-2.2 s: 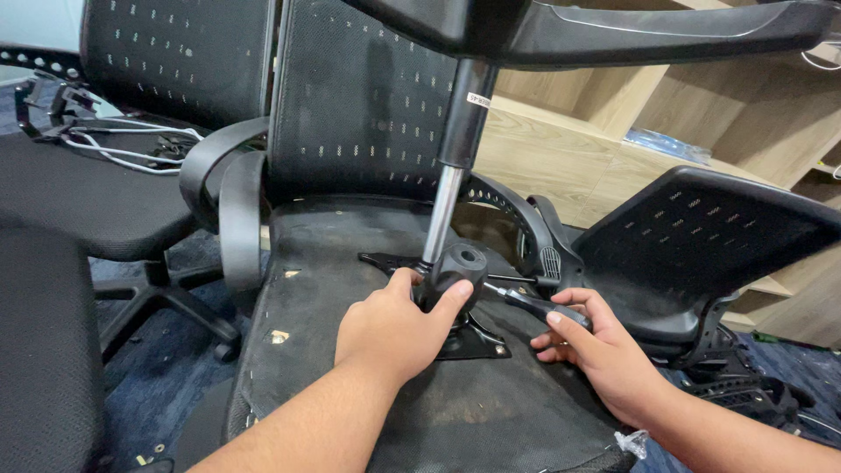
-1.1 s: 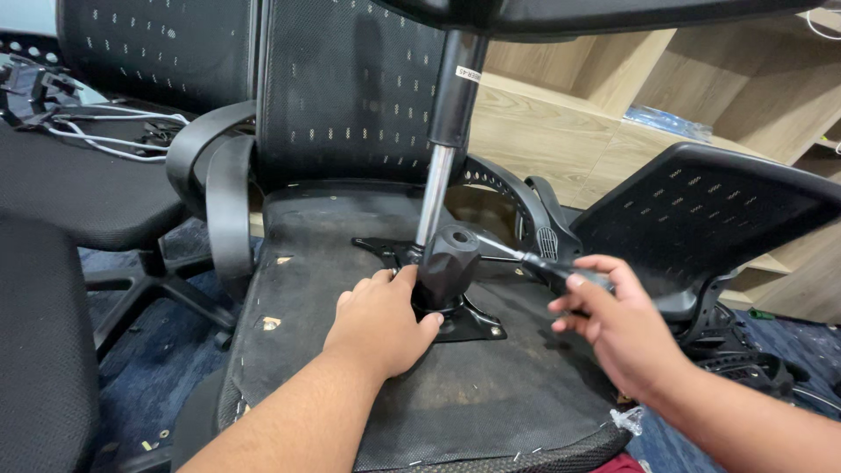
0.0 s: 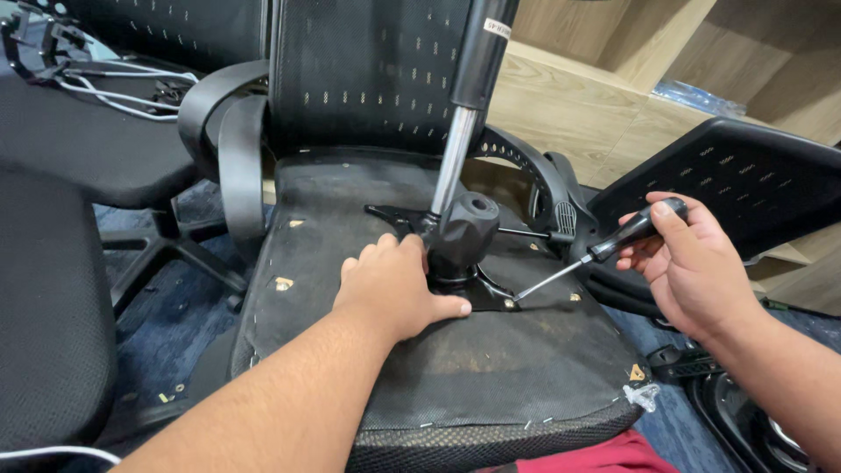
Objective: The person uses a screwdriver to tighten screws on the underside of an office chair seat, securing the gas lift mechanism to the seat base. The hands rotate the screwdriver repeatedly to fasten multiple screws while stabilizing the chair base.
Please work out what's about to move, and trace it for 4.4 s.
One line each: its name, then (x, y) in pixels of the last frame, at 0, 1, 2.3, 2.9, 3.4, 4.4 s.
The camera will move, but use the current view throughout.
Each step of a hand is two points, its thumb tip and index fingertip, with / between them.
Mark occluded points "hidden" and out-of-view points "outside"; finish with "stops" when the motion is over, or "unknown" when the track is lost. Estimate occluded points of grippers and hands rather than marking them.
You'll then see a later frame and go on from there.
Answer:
black-handled screwdriver: (606, 248) (601, 250) (603, 261) (588, 233) (592, 234) (595, 229)
left hand: (466, 314)/(418, 269) (456, 289)/(426, 267) (457, 270)/(425, 264) (456, 273)/(422, 271) (478, 300)/(455, 296) (518, 328)/(516, 292)
right hand: (664, 209)/(652, 197) (658, 218)/(654, 192) (690, 209)/(678, 233) (636, 196)/(628, 185) (617, 196)/(616, 195) (616, 196)/(623, 179)

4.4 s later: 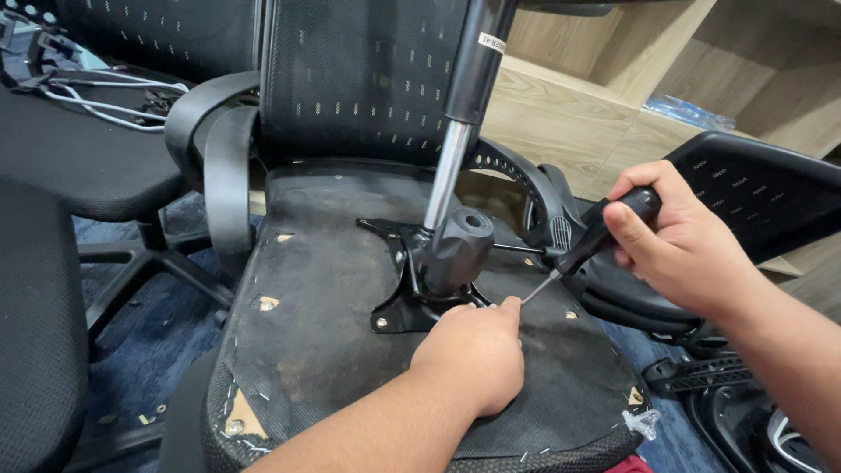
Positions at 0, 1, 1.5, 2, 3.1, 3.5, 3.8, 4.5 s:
left hand: (509, 347)/(507, 309) (512, 350)/(506, 304) (517, 352)/(501, 326) (499, 341)/(509, 297) unknown
right hand: (608, 213)/(614, 196) (612, 226)/(615, 201) (618, 229)/(616, 208) (615, 239)/(620, 209) (632, 230)/(629, 199) (631, 234)/(628, 202) (621, 219)/(624, 212) (610, 215)/(611, 216)

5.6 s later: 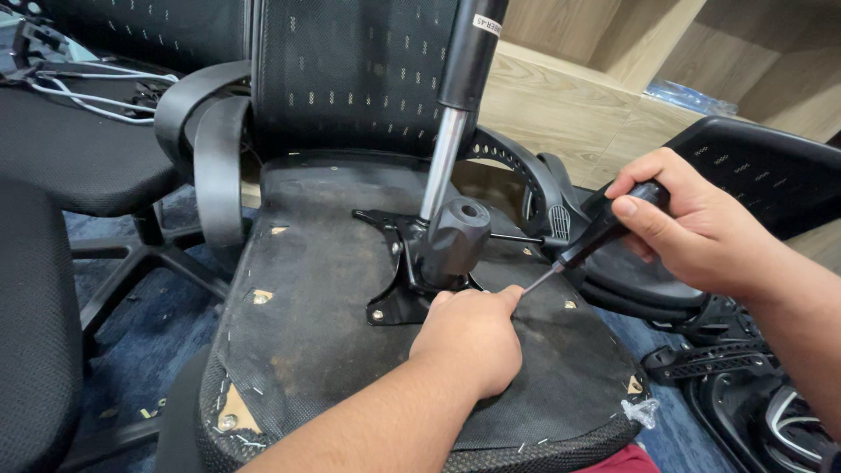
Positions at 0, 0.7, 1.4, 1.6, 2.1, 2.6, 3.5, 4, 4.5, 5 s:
black-handled screwdriver: (590, 239) (588, 238) (558, 223) (558, 221) (584, 232) stops
left hand: (495, 339)/(517, 295) (489, 330)/(515, 292) (496, 326)/(511, 290) (492, 331)/(512, 296) (502, 332)/(513, 290) (499, 333)/(512, 291) (506, 332)/(511, 295) stops
right hand: (620, 210)/(617, 197) (604, 198)/(615, 197) (566, 185)/(564, 172) (573, 184)/(566, 163) (608, 197)/(609, 187) (614, 192)/(611, 172) (619, 199)/(607, 168) (624, 202)/(609, 171) (609, 203)/(599, 164) (622, 206)/(604, 171)

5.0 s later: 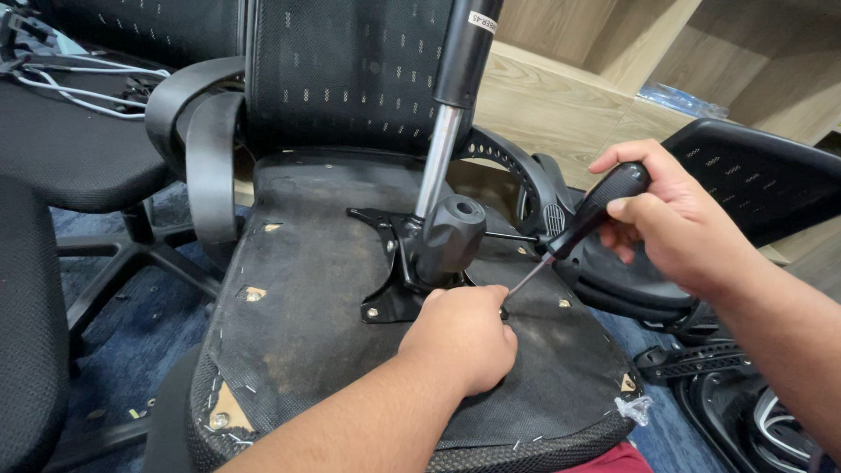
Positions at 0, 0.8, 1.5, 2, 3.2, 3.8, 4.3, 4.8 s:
right hand: (615, 207)/(598, 172) (606, 201)/(605, 182) (615, 207)/(599, 177) (621, 212)/(597, 167) (626, 211)/(607, 176) (611, 204)/(612, 187) (607, 206)/(609, 188) (622, 185)/(604, 179)

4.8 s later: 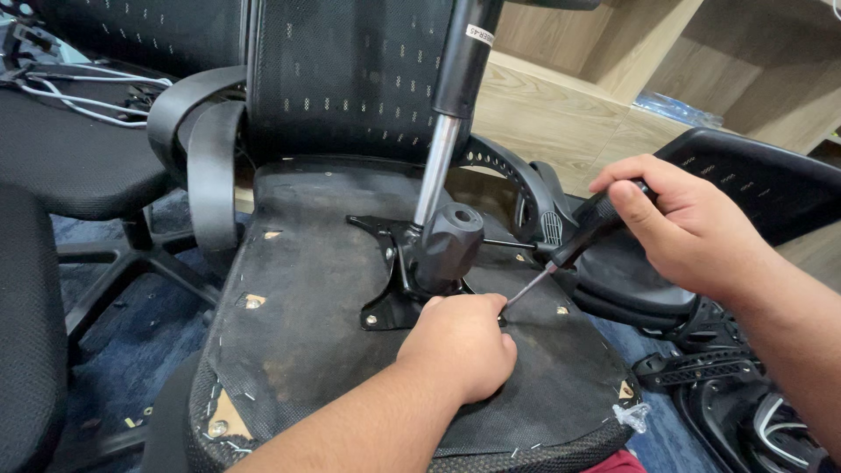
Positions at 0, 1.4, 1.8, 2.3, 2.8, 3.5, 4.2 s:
left hand: (505, 340)/(499, 311) (504, 338)/(498, 310) (504, 338)/(499, 309) (503, 338)/(497, 310) (504, 338)/(496, 313) (505, 337)/(498, 304) (505, 341)/(506, 289)
right hand: (615, 194)/(597, 188) (603, 210)/(596, 191) (627, 201)/(610, 190) (618, 211)/(602, 194) (618, 208)/(601, 188) (610, 221)/(608, 203) (631, 219)/(604, 185)

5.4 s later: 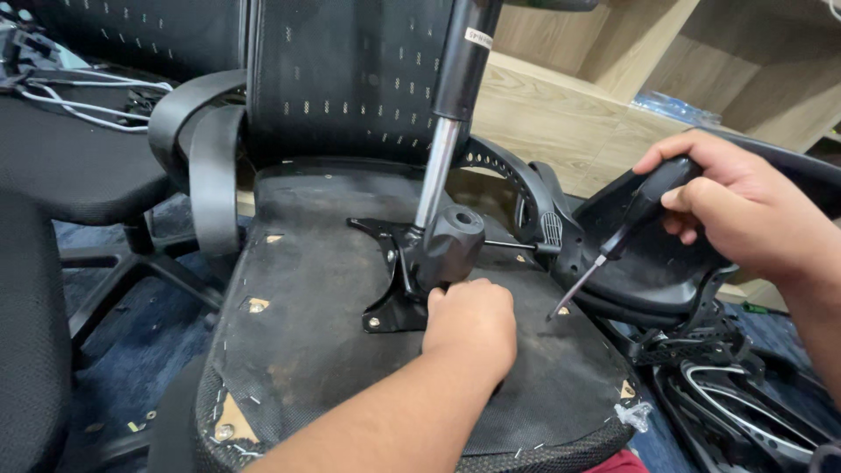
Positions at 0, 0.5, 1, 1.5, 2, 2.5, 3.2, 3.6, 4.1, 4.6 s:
black-handled screwdriver: (623, 236) (616, 245) (608, 239) (611, 242) (610, 242) (610, 245) (585, 237) (581, 235) (576, 238) (574, 238)
left hand: (492, 321)/(496, 319) (497, 316)/(497, 312) (491, 322)/(499, 324) (494, 324)/(501, 307) (502, 319)/(492, 312) (499, 323)/(488, 316) (477, 322)/(480, 318) stops
right hand: (671, 196)/(643, 173) (661, 205)/(633, 186) (649, 198)/(633, 172) (654, 199)/(635, 172) (652, 201)/(635, 175) (651, 203)/(633, 176) (623, 215)/(618, 179) (620, 210)/(615, 181) (614, 212)/(608, 185) (608, 209)/(604, 185)

